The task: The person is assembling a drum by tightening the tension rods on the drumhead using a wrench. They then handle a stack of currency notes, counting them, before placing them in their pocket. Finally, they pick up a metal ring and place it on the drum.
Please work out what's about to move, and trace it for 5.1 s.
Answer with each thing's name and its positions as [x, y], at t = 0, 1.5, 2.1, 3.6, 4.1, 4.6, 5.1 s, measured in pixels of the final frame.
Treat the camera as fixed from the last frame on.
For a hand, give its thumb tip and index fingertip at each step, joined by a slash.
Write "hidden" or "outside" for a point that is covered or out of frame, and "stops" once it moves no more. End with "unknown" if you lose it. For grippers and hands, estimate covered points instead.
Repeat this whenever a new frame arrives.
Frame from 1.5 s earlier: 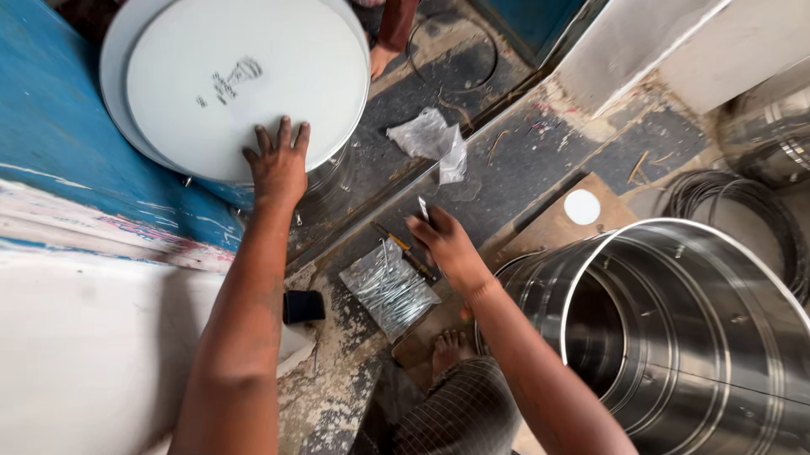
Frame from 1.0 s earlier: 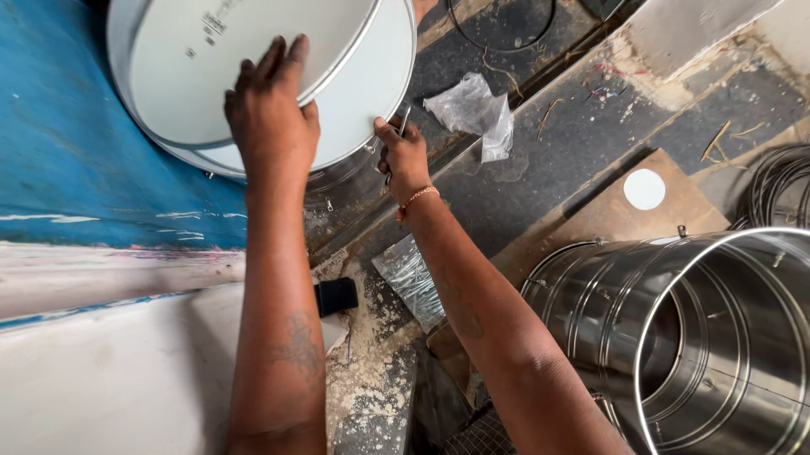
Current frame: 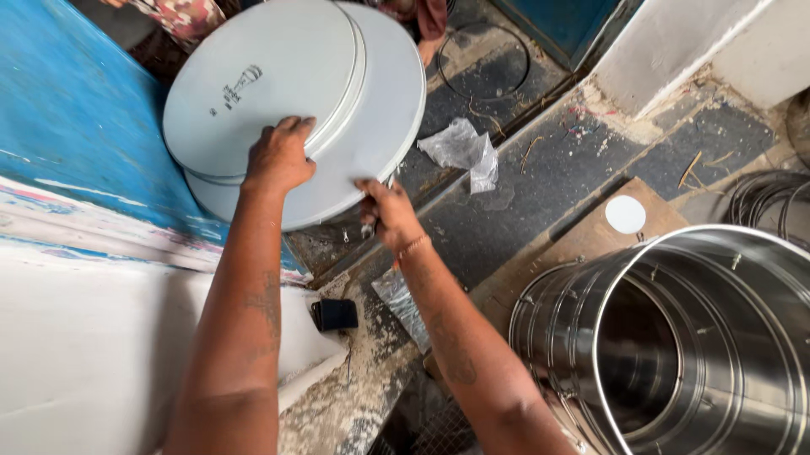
large white drumhead: [348, 133] [705, 373] [727, 386] [671, 354] [674, 350] [698, 370] [698, 370]
stack of smaller white drumheads: [262, 88] [372, 172] hidden hidden hidden hidden hidden
small steel wrench: [380, 205] outside outside outside outside outside outside
left hand: [307, 164]/[311, 120] [518, 184]/[524, 205] [591, 247]/[589, 240] [583, 219]/[582, 213] [589, 213]/[585, 206] [610, 265]/[617, 236] [594, 322]/[611, 313]
right hand: [362, 180]/[356, 181] outside outside outside outside outside outside

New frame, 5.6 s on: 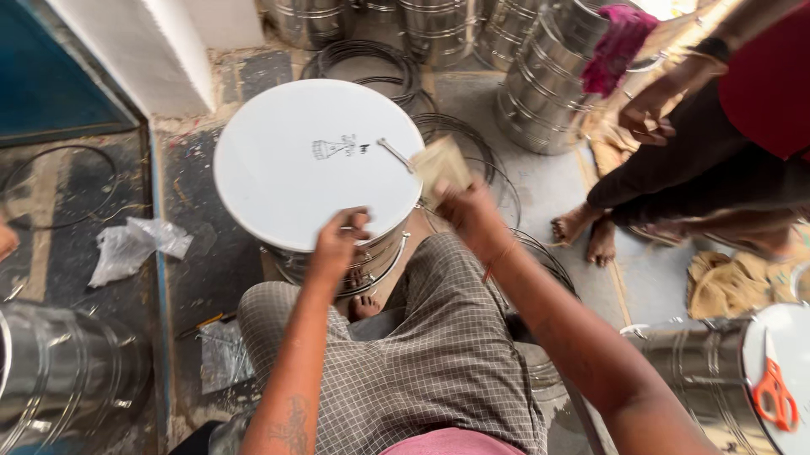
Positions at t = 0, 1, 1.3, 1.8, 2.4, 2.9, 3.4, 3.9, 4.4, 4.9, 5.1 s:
stack of mixed banknotes: [440, 171] [363, 277] [380, 283] [368, 281] [361, 268] [382, 277] [368, 272] [352, 264] [339, 273] [375, 269] [365, 265]
left hand: [362, 221]/[367, 213] [343, 256]/[355, 250] [364, 264]/[376, 262] [351, 255]/[361, 250] [335, 247]/[350, 243] [363, 258]/[370, 256] [345, 244]/[358, 244] [331, 258]/[334, 247] [327, 249]/[329, 237] [354, 249]/[365, 246] [342, 245]/[355, 242]
right hand: [447, 187]/[450, 181] [398, 274]/[393, 283] [395, 268]/[404, 256] [406, 261]/[399, 253] [393, 280]/[390, 272] [395, 261]/[402, 252] [389, 259]/[396, 255] [386, 247]/[387, 235] [385, 266]/[377, 249] [389, 253]/[397, 244] [393, 254]/[392, 245]

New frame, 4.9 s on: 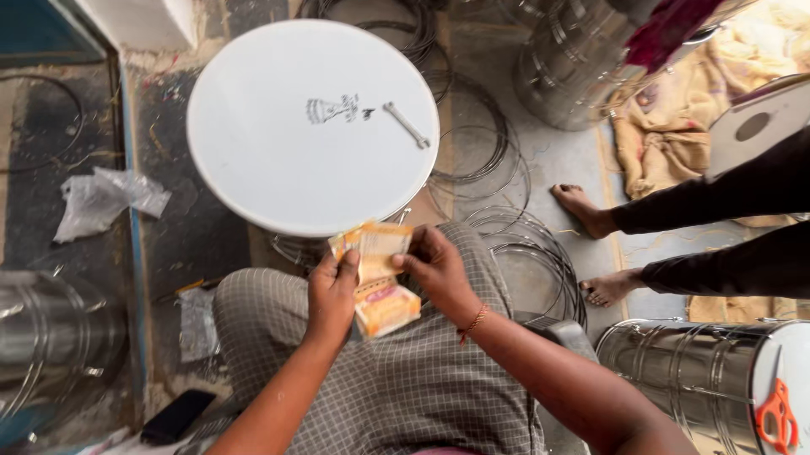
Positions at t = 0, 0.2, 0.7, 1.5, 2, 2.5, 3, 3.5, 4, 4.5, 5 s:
stack of mixed banknotes: [377, 276] [366, 272] [384, 287] [380, 289] [363, 285] [385, 278] [337, 264] [370, 311] [357, 269] [397, 306] [377, 267]
left hand: [354, 253]/[367, 247] [342, 248]/[356, 243] [363, 259]/[374, 255] [357, 262]/[371, 262] [338, 249]/[349, 241] [388, 270]/[370, 235] [333, 235]/[356, 226] [382, 299]/[390, 292] [344, 250]/[341, 240] [390, 305]/[406, 288] [381, 259]/[395, 255]
right hand: [394, 258]/[404, 248] [399, 262]/[400, 252] [398, 261]/[405, 248] [398, 265]/[406, 256] [399, 267]/[393, 260] [387, 272]/[382, 257] [363, 313]/[358, 300] [389, 283]/[389, 257] [386, 246]/[385, 230] [401, 270]/[392, 256] [608, 180]/[593, 171]

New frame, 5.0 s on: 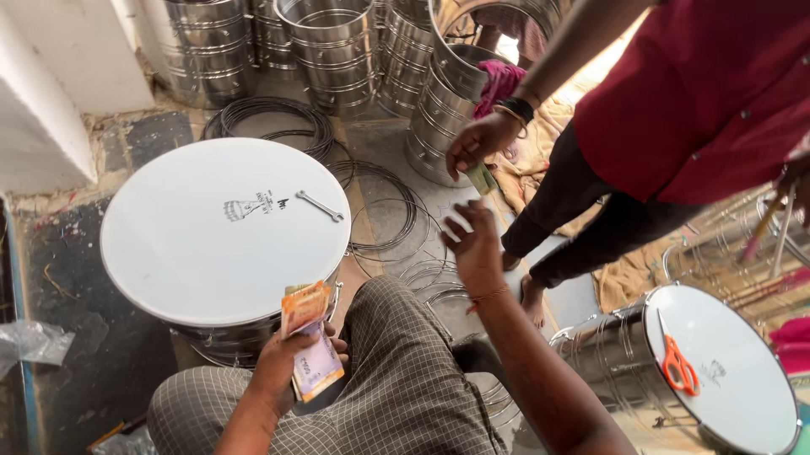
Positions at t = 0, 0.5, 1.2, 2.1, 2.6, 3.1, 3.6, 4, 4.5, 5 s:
stack of mixed banknotes: [311, 341] [296, 339] [299, 330] [305, 324] [324, 327] [295, 331] [316, 327] [301, 327] [339, 349] [325, 350]
green banknotes: [481, 178] [419, 233] [300, 342] [318, 350] [305, 362] [318, 356] [314, 367] [312, 354] [321, 358] [307, 361]
left hand: [313, 332]/[327, 325] [305, 321]/[316, 319] [325, 331]/[318, 313] [318, 352]/[314, 317] [337, 365]/[332, 322] [312, 352]/[311, 332] [344, 350]/[336, 324] [318, 327]/[326, 320] [342, 336]/[349, 327] [328, 339]/[345, 336]
right hand: [480, 206]/[469, 203] [425, 242]/[431, 240] [353, 330]/[360, 329] [363, 335]/[368, 321] [361, 329]/[370, 321] [374, 313]/[383, 307] [359, 320]/[369, 313] [354, 331]/[351, 326] [347, 340]/[350, 323] [342, 367]/[345, 302]

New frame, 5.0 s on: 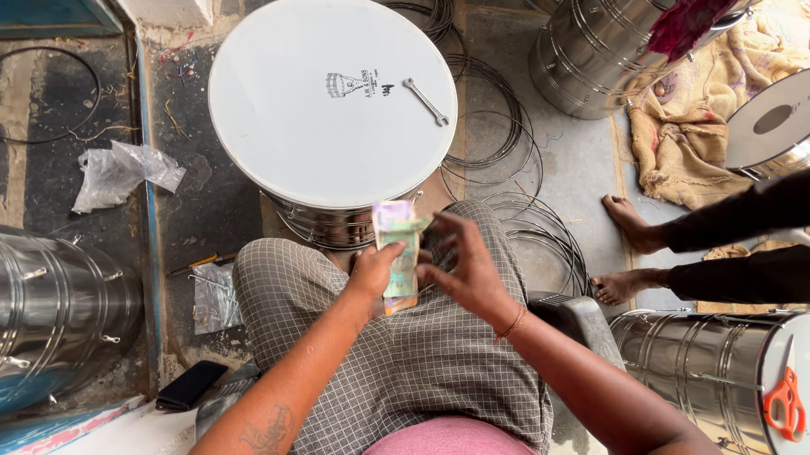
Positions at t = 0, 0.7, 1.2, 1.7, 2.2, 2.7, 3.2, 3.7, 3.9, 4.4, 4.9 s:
stack of mixed banknotes: [396, 253] [425, 303] [441, 249] [442, 237] [417, 288] [432, 268] [431, 265] [436, 271] [441, 277] stops
green banknotes: [401, 259] [436, 290] [441, 255] [445, 229] [417, 286] [431, 270] [415, 268] [417, 279] [416, 281] [407, 274] [417, 281]
left hand: [403, 244]/[418, 247] [431, 309]/[447, 300] [440, 279]/[452, 267] [405, 267]/[407, 270] [401, 245]/[439, 255] [426, 260]/[441, 264] [421, 258]/[424, 247] [421, 262]/[420, 247] [422, 266]/[421, 249] [415, 260]/[414, 244] [423, 265]/[421, 248]
right hand: [415, 275]/[436, 215] [455, 264]/[450, 245] unknown

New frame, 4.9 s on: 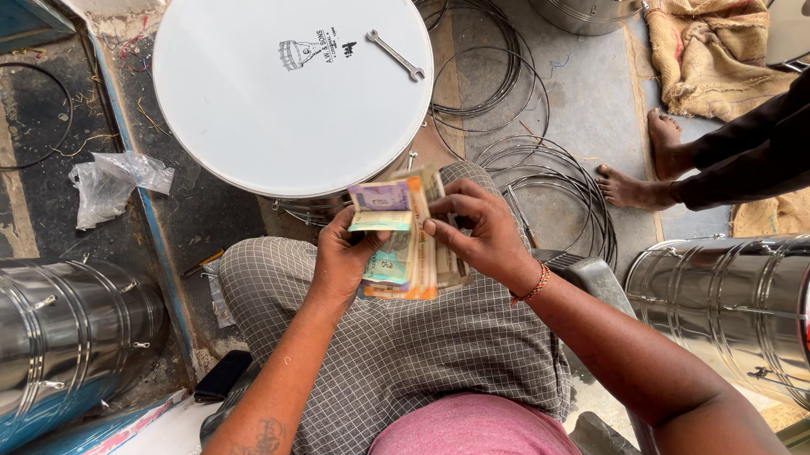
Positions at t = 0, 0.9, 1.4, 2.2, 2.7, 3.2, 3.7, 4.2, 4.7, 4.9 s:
stack of mixed banknotes: [408, 236] [407, 230] [405, 230] [399, 233] [399, 227] [398, 234] [388, 248] [396, 232] stops
green banknotes: [385, 248] [375, 239] [372, 239] [370, 244] [366, 241] [365, 246] [363, 257] [363, 245] stops
left hand: [388, 230]/[385, 213] [376, 224]/[376, 212] [374, 224]/[375, 211] [374, 228]/[375, 215] [370, 228]/[371, 213] stops
right hand: [428, 226]/[430, 216] [439, 211]/[440, 213] [438, 213]/[439, 216] [429, 229]/[424, 222] [434, 217]/[434, 209] [428, 233]/[427, 216] [425, 253]/[410, 234] [438, 223]/[443, 176] [436, 224]/[431, 214] [436, 225]/[429, 213]

